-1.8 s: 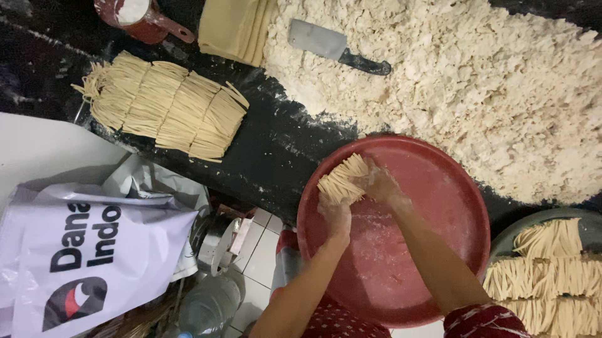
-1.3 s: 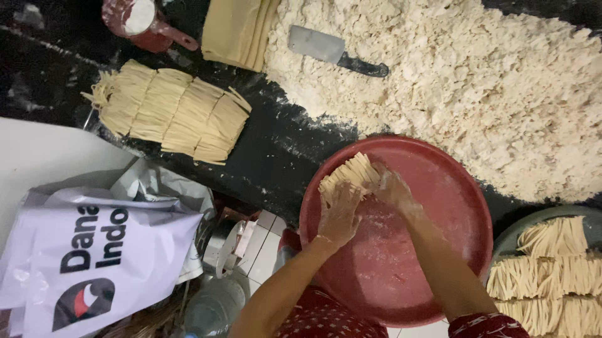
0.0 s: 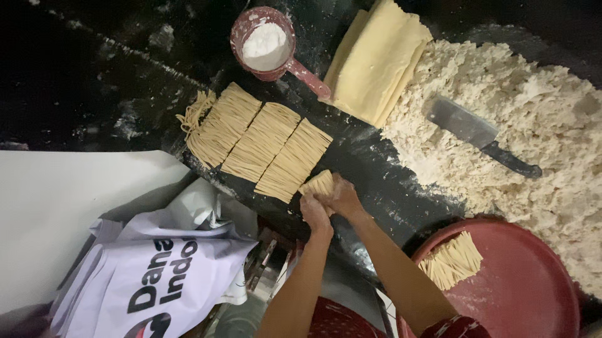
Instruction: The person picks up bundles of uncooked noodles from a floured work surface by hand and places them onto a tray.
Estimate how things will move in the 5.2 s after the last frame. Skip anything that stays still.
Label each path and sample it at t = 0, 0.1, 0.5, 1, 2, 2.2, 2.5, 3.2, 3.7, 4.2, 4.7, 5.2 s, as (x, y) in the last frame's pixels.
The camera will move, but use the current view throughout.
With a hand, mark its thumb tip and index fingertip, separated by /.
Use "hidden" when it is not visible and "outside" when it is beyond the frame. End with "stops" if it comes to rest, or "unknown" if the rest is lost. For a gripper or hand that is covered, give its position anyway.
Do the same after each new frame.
bundle of uncooked noodles: (318, 185) (321, 183) (325, 184) (335, 189) (507, 261) (495, 246) stops
bundle of uncooked noodles: (294, 160) (294, 160) (294, 160) (294, 160) (294, 160) (294, 160) (294, 160) (294, 160) (284, 157) (295, 157) (347, 186) (429, 298)
left hand: (312, 189)/(318, 193) (309, 190)/(308, 190) (319, 185)/(315, 187) (330, 185)/(322, 186) (500, 257)/(465, 250) (505, 247)/(461, 233) (520, 279)/(477, 258) (267, 188)/(268, 189) (278, 163)/(278, 173) (288, 160)/(277, 171) (343, 194)/(333, 188) (435, 304)/(419, 298)
right hand: (313, 195)/(329, 178) (318, 195)/(331, 180) (318, 193)/(332, 177) (325, 194)/(339, 179) (508, 276)/(513, 248) (494, 249)/(491, 231) (496, 254)/(503, 240) (360, 165)/(368, 149) (283, 168)/(298, 144) (288, 172)/(304, 157) (341, 205)/(354, 184) (433, 319)/(434, 295)

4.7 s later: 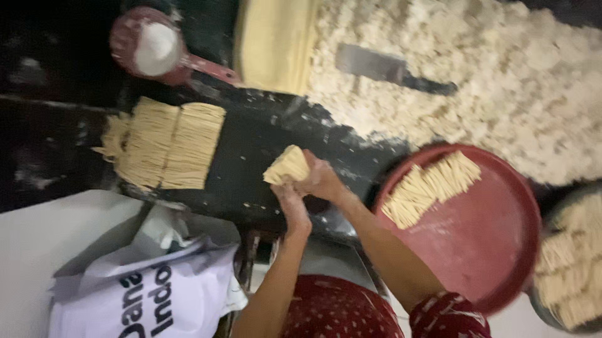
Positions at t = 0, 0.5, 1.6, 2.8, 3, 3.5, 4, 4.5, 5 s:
bundle of uncooked noodles: (287, 166) (404, 244) (402, 260) stops
bundle of uncooked noodles: (193, 146) (193, 146) (193, 146) (192, 147) (195, 147) (270, 165) (432, 224) (436, 224) (441, 223)
left hand: (289, 175)/(279, 172) (411, 248)/(397, 247) (236, 213)/(231, 217) (190, 152)/(192, 164) (192, 153)/(197, 167) (270, 173)/(259, 178) (429, 229)/(410, 222) (440, 240)/(413, 238) (313, 236)/(298, 229)
right hand: (290, 186)/(297, 162) (417, 262)/(413, 239) (366, 214)/(377, 193) (194, 157)/(209, 140) (200, 159)/(215, 138) (276, 179)/(281, 155) (440, 236)/(435, 212) (446, 224)/(448, 198) (438, 212)/(443, 202)

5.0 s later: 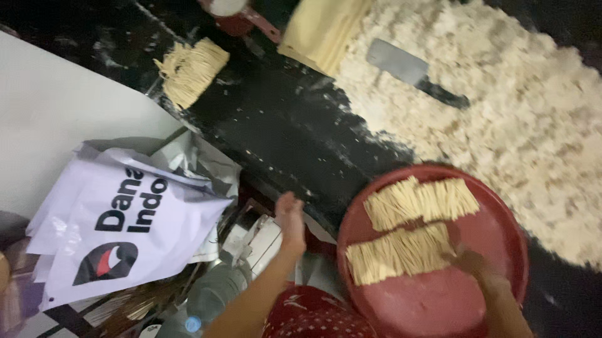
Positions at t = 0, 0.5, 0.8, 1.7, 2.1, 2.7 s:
bundle of uncooked noodles: (196, 73) (196, 73) (197, 73) (202, 73) (243, 98) (437, 234)
left hand: (299, 202)/(289, 194) (194, 119)/(185, 120) (189, 104)/(175, 114) (194, 80)/(199, 93) (244, 114)/(243, 116) (434, 228)/(412, 224)
right hand: (434, 245)/(443, 240) (245, 88)/(254, 78) (192, 52)/(218, 41) (205, 80)/(225, 78) (240, 104)/(263, 100) (435, 239)/(442, 233)

